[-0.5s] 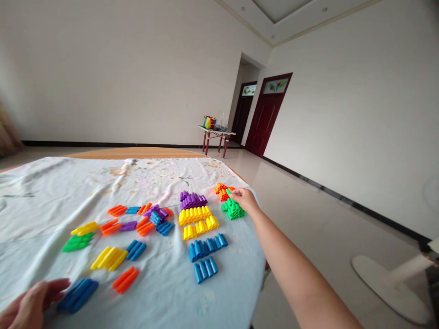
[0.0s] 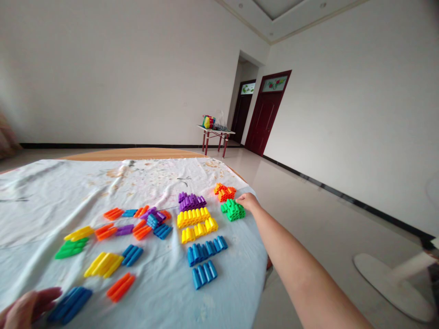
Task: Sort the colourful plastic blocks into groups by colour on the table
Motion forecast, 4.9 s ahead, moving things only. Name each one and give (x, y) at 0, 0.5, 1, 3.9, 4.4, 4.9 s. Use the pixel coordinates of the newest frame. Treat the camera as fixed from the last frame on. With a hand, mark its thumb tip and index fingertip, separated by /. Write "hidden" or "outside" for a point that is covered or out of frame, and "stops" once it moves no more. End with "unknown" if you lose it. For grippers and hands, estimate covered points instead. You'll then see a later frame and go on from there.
orange block: (121, 287) (121, 287) (119, 293) (230, 188) (230, 189) (229, 192)
right hand: (237, 201)/(238, 203) (206, 210)/(205, 212) (121, 303)/(114, 286) (228, 186)/(228, 185) (229, 187)/(230, 186) (233, 180)/(229, 177)

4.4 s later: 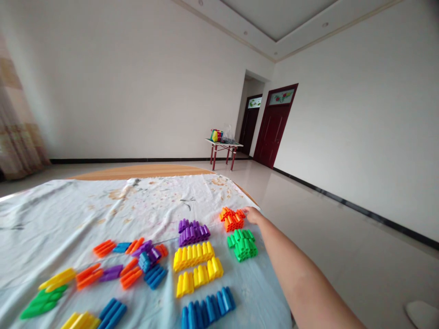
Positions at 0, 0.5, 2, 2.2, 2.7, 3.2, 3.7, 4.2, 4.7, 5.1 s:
yellow block: (89, 323) (89, 323) outside outside outside outside (184, 284) (186, 284) (184, 289) (184, 289)
blue block: (112, 313) (112, 313) (112, 313) (112, 313) (112, 313) (112, 313) (112, 313) (112, 313) (112, 313) outside
right hand: (238, 211)/(239, 209) (242, 205)/(237, 201) outside outside outside outside (191, 290)/(179, 273) (193, 287)/(180, 274) outside/(134, 319) outside

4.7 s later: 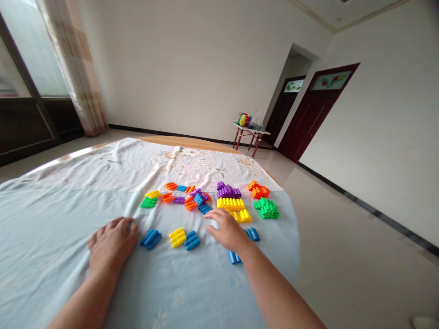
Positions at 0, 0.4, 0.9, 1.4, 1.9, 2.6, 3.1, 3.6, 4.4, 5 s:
blue block: (191, 240) (188, 244) (183, 247) (186, 253) (186, 259) (217, 230) (240, 251) (240, 252) hidden hidden
blue block: (205, 208) (205, 208) (205, 208) (205, 208) (205, 208) (205, 208) (205, 208) (205, 208) (203, 208) (199, 240)
right hand: (209, 227)/(203, 218) (187, 253)/(182, 237) (179, 263)/(185, 238) (180, 269)/(181, 242) (186, 268)/(178, 251) (218, 243)/(214, 223) (246, 260)/(238, 247) (245, 258)/(237, 250) (204, 212)/(203, 208) (201, 245)/(195, 235)

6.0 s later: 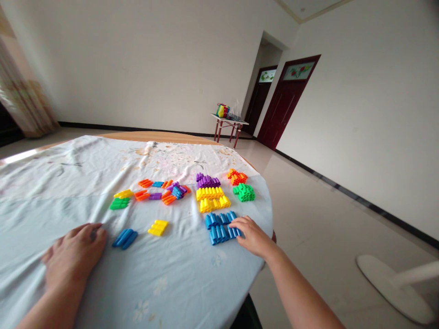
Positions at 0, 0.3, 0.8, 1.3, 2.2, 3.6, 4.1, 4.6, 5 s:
yellow block: (158, 228) (158, 228) (158, 228) (157, 230) (179, 207) (218, 202) stops
blue block: (125, 239) (125, 239) (125, 239) (125, 239) (125, 239) (133, 242) (152, 238) (154, 243) (192, 218)
right hand: (240, 237)/(228, 227) (240, 235)/(232, 227) (221, 226)/(213, 221) (157, 240)/(155, 225) (181, 214)/(179, 204) (126, 254)/(128, 238) (151, 244)/(145, 233) (157, 245)/(150, 242) (197, 224)/(186, 212)

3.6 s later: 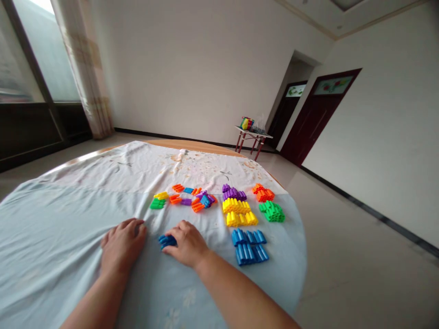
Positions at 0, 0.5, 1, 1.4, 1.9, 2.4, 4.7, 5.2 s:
blue block: (167, 241) (185, 242) (185, 247) (224, 229) (252, 231) stops
narrow yellow block: (160, 196) (160, 196) (160, 196) (160, 196) (160, 196) (160, 196) (156, 239) (159, 240)
orange block: (175, 199) (175, 199) (175, 199) (175, 199) (175, 199) (175, 199) (169, 235) (172, 243)
orange block: (198, 206) (198, 206) (198, 206) (198, 206) (198, 206) (198, 206) (170, 251) (154, 270)
orange block: (197, 192) (197, 192) (197, 192) (197, 192) (197, 192) (197, 192) (199, 217) (204, 223)
small purple block: (186, 202) (186, 202) (186, 202) (186, 202) (186, 202) (186, 202) (171, 224) (172, 227)
small blue block: (206, 201) (206, 201) (206, 201) (206, 201) (206, 201) (206, 201) (174, 227) (176, 231)
purple block: (210, 198) (210, 198) (210, 198) (210, 198) (210, 198) (210, 198) (195, 221) (201, 227)
orange block: (214, 199) (214, 199) (214, 199) (214, 199) (214, 199) (214, 199) (184, 227) (189, 239)
left hand: (144, 225)/(144, 223) (146, 223)/(145, 222) (146, 223)/(144, 222) (147, 222)/(145, 222) (147, 222)/(144, 222) (146, 222)/(144, 222) (193, 216)/(191, 219) (194, 199)/(193, 195)
right hand: (162, 252)/(165, 236) (184, 247)/(180, 235) (188, 249)/(183, 245) (229, 236)/(219, 222) (258, 238)/(248, 226) (244, 230)/(234, 224) (192, 256)/(185, 253) (193, 255)/(184, 253)

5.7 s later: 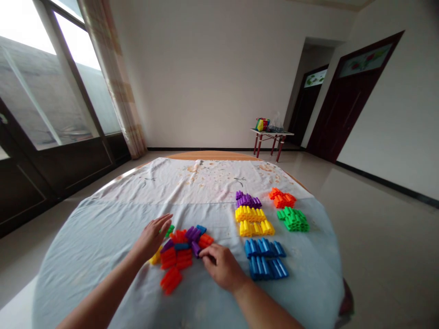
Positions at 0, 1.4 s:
orange block: (171, 280) (174, 290)
left hand: (172, 224)/(176, 219) (157, 236)/(154, 231)
right hand: (205, 259)/(197, 258) (183, 315)/(170, 288)

